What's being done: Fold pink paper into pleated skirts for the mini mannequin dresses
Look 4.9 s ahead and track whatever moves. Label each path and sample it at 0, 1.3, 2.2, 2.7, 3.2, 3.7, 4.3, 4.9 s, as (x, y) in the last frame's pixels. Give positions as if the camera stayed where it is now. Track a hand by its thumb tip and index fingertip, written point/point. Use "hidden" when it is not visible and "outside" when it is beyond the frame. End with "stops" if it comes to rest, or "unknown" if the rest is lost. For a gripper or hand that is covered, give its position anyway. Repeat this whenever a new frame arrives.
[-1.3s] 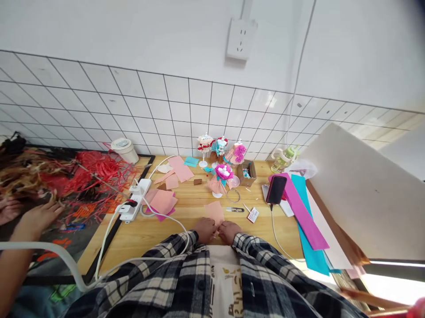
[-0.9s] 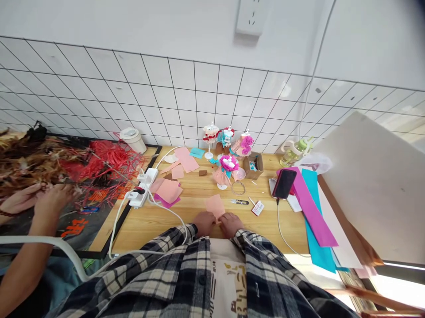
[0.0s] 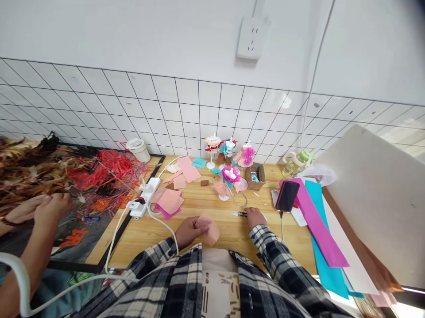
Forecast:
small pink paper sheet: (209, 230) (211, 237) (211, 237) (212, 238) (212, 238) (210, 239) (211, 243) (211, 243)
small black-handled snips: (241, 214) (215, 229) stops
left hand: (198, 227)/(200, 224) (200, 225)/(197, 229) (199, 225)/(197, 228) (199, 226)/(197, 231) (200, 227)/(200, 230) (199, 227)/(198, 231) stops
right hand: (235, 215)/(229, 209) (207, 229)/(207, 236) (206, 231)/(207, 236) (204, 231)/(205, 237) stops

